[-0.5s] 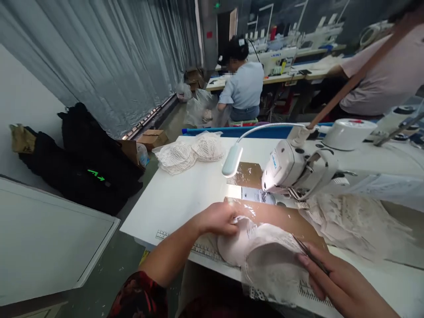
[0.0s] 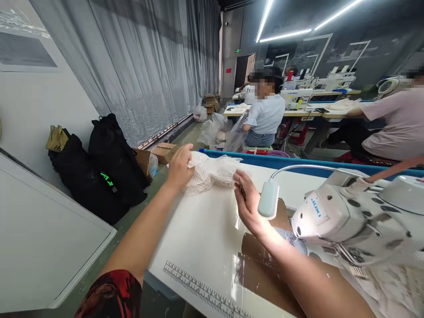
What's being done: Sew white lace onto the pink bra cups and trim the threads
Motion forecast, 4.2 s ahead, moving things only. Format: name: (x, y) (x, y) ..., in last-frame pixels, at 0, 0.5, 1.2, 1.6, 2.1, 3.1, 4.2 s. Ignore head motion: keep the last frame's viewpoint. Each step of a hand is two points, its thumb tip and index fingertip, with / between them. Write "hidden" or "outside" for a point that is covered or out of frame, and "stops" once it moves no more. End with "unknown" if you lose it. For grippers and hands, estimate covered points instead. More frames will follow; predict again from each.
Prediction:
dark metal thread snips: (242, 188) (288, 254) outside outside outside hidden outside
left hand: (192, 166)/(195, 163) (207, 182)/(203, 165) outside/(325, 300) outside outside unknown
right hand: (236, 190)/(233, 174) (233, 202)/(225, 192) outside outside outside outside outside

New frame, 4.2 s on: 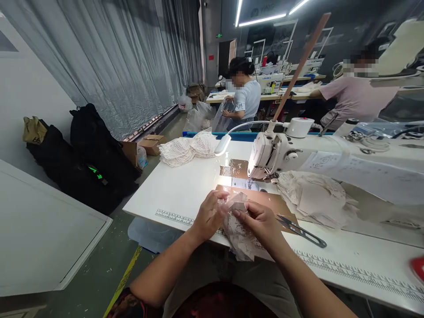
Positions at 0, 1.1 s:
pale pink lace fabric piece: (238, 225) (300, 229)
left hand: (231, 207)/(232, 199) (181, 194)/(184, 190)
right hand: (234, 209)/(236, 217) (262, 258)/(253, 260)

